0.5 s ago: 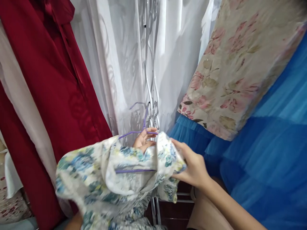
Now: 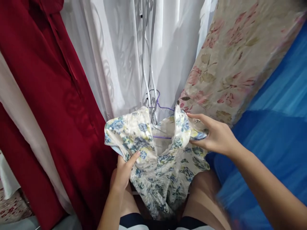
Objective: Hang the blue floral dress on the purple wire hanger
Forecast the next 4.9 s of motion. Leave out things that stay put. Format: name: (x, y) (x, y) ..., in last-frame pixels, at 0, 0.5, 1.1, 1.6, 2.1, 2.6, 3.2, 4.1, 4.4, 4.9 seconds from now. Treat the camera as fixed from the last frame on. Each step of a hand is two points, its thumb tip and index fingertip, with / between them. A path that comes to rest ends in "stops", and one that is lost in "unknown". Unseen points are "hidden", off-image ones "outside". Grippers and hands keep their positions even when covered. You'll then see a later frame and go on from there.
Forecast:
blue floral dress: (158, 160) (160, 165) (157, 164) (158, 165) (165, 162) (158, 158) (163, 162) (176, 159) (184, 156) (190, 202)
purple wire hanger: (159, 111) (156, 118) (162, 119) stops
right hand: (190, 137)/(188, 116) (208, 173)/(205, 168) (162, 173)/(163, 180) (169, 174)/(173, 185) (157, 180)/(159, 186) (167, 130)/(169, 137) (167, 131)/(167, 136) (195, 166)/(193, 171) (178, 179)/(178, 168) (187, 180)/(191, 188)

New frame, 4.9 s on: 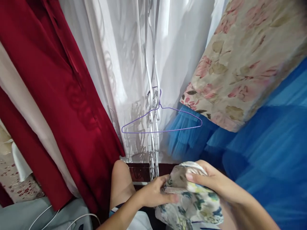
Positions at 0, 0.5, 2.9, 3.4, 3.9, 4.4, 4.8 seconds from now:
blue floral dress: (189, 199) (154, 162) hidden hidden (146, 160) (151, 157) (154, 152)
purple wire hanger: (161, 118) (161, 118) hidden hidden hidden (149, 115) (149, 115)
left hand: (180, 199)/(181, 187) (119, 147)/(125, 142) unknown
right hand: (188, 178)/(192, 186) (174, 136)/(171, 133) unknown

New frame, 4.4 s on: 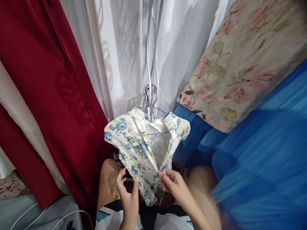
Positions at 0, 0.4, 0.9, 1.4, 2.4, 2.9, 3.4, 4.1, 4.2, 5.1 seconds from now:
blue floral dress: (146, 153) (149, 149) (150, 151) (148, 151) (160, 169) (174, 181) (168, 167) (153, 158) stops
purple wire hanger: (150, 114) (150, 114) (150, 114) (150, 114) (150, 114) (150, 114) (150, 114) (142, 113) (143, 112) (148, 109)
left hand: (139, 177)/(130, 169) (155, 176)/(159, 176) (149, 163)/(150, 160) (142, 113)/(143, 115) (150, 152)/(153, 154) (160, 175)/(154, 150) (140, 172)/(145, 160) (119, 153)/(116, 151) (112, 140)/(108, 137) (127, 114)/(129, 111)
right hand: (158, 172)/(163, 183) (156, 153)/(157, 163) (153, 116)/(152, 123) (150, 131)/(154, 138) (162, 170)/(161, 163) (186, 175)/(178, 173) (193, 130)/(194, 132) (170, 117)/(168, 119) (170, 117)/(167, 119) (190, 134)/(184, 137)

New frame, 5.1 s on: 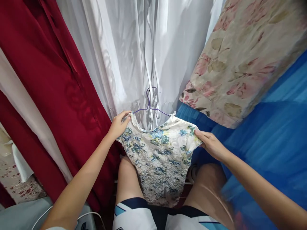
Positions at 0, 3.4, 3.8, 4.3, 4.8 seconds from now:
blue floral dress: (159, 157) (154, 158) (151, 157) (160, 158) (165, 149)
purple wire hanger: (150, 111) (157, 110) (161, 110) stops
left hand: (131, 117)/(133, 114) (133, 170)/(133, 167) (137, 173)/(133, 165) (138, 171)/(133, 166) (166, 177)/(169, 180)
right hand: (194, 133)/(189, 136) (206, 169)/(202, 168) (157, 163)/(158, 169) (166, 171)/(166, 179) (170, 164)/(168, 171)

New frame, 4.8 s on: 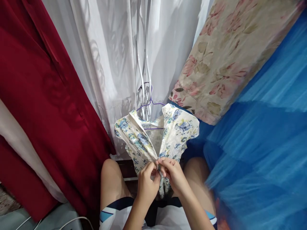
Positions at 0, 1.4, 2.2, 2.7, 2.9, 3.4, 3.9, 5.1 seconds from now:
blue floral dress: (156, 146) (155, 148) (154, 147) (153, 143) (155, 143) (166, 153) (162, 184) (142, 153)
left hand: (157, 173)/(159, 175) (150, 113)/(153, 115) (151, 114)/(154, 116) (119, 107)/(120, 107) (111, 123)/(111, 123) (153, 143)/(156, 144) (168, 155)/(174, 160) (116, 130)/(117, 130)
right hand: (160, 160)/(158, 166) (155, 123)/(156, 129) (153, 117)/(155, 123) (152, 136)/(159, 144) (153, 143)/(160, 150) (178, 150)/(181, 158) (166, 161)/(161, 165) (159, 128)/(157, 130)

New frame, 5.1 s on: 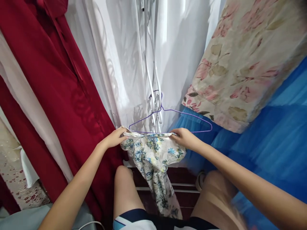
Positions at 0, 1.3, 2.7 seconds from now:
blue floral dress: (154, 161) (152, 163) (173, 159)
purple wire hanger: (166, 120) (162, 121) (161, 114)
left hand: (129, 137)/(129, 136) (123, 140)/(124, 138) (135, 127)/(136, 127)

